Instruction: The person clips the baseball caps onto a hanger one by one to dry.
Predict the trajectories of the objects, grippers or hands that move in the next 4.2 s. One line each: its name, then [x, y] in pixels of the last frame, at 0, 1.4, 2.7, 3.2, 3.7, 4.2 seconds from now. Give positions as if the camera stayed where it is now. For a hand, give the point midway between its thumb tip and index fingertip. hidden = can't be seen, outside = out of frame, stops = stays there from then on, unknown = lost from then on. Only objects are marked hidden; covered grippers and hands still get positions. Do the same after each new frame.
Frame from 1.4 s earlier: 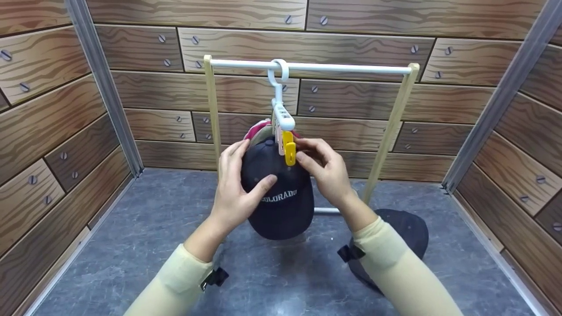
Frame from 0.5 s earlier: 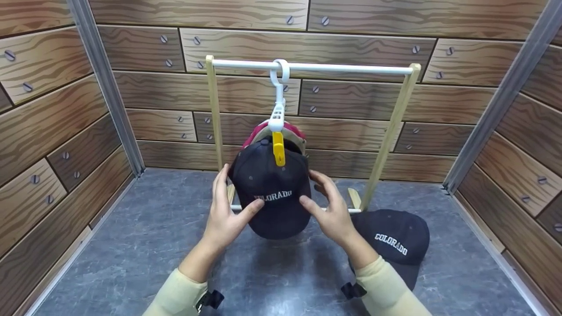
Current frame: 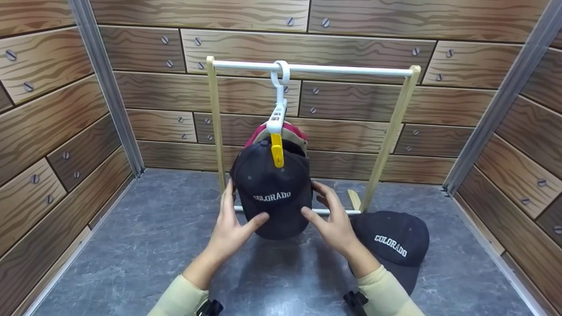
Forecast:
left hand: [257, 199] [302, 240] [345, 241] [355, 238] [360, 238] [365, 240]
right hand: [316, 198] [328, 217] [376, 210] [382, 210] [391, 210] [400, 212]

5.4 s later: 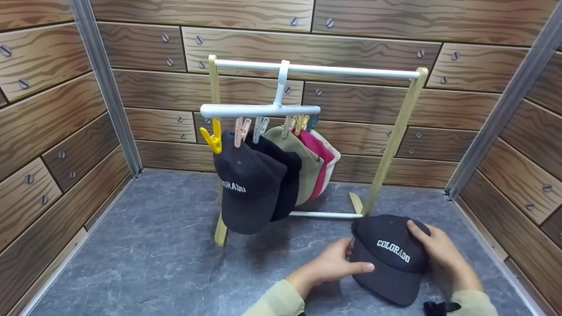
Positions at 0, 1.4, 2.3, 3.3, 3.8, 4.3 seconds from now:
navy Colorado baseball cap: [389, 257] [380, 255] [366, 255] [351, 262] [347, 267] [348, 270]
left hand: [368, 253] [358, 240] [352, 232] [347, 224] [347, 225] [346, 232]
right hand: [409, 227] [400, 224] [385, 222] [364, 227] [359, 232] [357, 234]

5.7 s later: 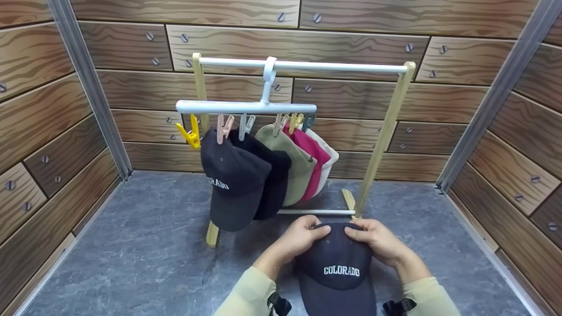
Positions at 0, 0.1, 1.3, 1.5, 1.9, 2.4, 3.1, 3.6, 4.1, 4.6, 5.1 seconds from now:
navy Colorado baseball cap: [338, 271] [338, 271] [337, 266] [336, 265] [335, 262] [334, 259] [324, 252] [315, 247] [311, 245] [303, 239] [299, 233]
left hand: [332, 234] [332, 233] [332, 228] [331, 225] [329, 219] [332, 210] [323, 200] [313, 195] [310, 194] [302, 188] [295, 181]
right hand: [347, 234] [347, 234] [349, 225] [350, 224] [349, 219] [352, 210] [344, 202] [333, 196] [331, 195] [322, 190] [317, 181]

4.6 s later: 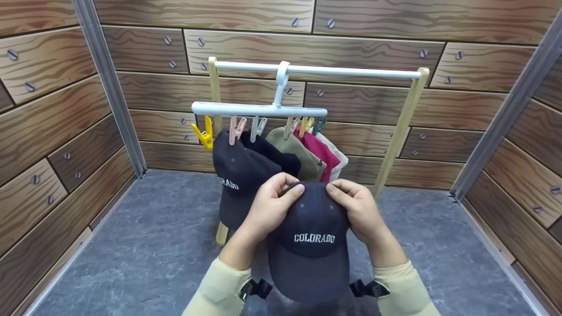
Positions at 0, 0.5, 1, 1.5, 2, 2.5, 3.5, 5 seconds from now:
navy Colorado baseball cap: [311, 242] [307, 236] [304, 230] [299, 223] [288, 217] [271, 217] [249, 217] [237, 219]
left hand: [311, 191] [304, 184] [299, 177] [294, 170] [283, 166] [267, 166] [244, 168] [229, 169]
right hand: [331, 194] [327, 185] [323, 177] [319, 169] [307, 164] [288, 164] [263, 168] [231, 147]

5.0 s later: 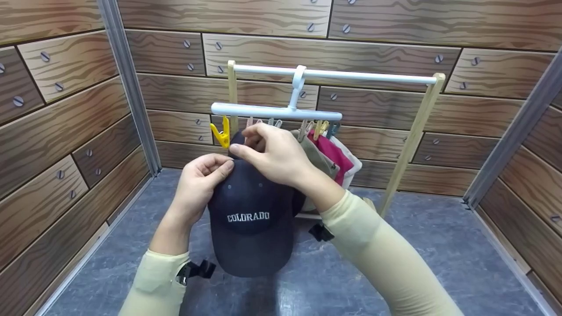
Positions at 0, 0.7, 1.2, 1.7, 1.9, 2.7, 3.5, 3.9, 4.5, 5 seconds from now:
navy Colorado baseball cap: [251, 219] [249, 220] [248, 221] [248, 221] [249, 221] [250, 222] [254, 220] [256, 219] [261, 212] [263, 211]
right hand: [248, 147] [232, 141] [231, 141] [239, 140] [243, 143] [257, 150] [266, 148] [268, 147] [271, 148] [267, 146]

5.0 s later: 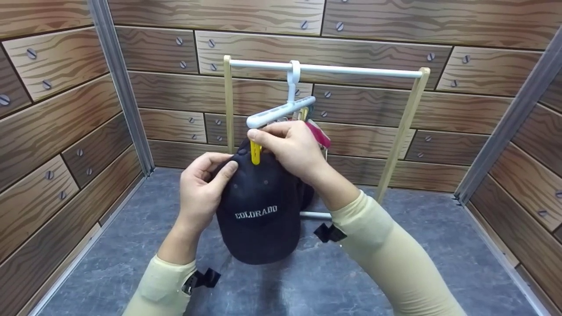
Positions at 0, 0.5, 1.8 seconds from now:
left hand: [246, 165] [248, 170] [231, 177]
right hand: [261, 144] [266, 150] [316, 185]

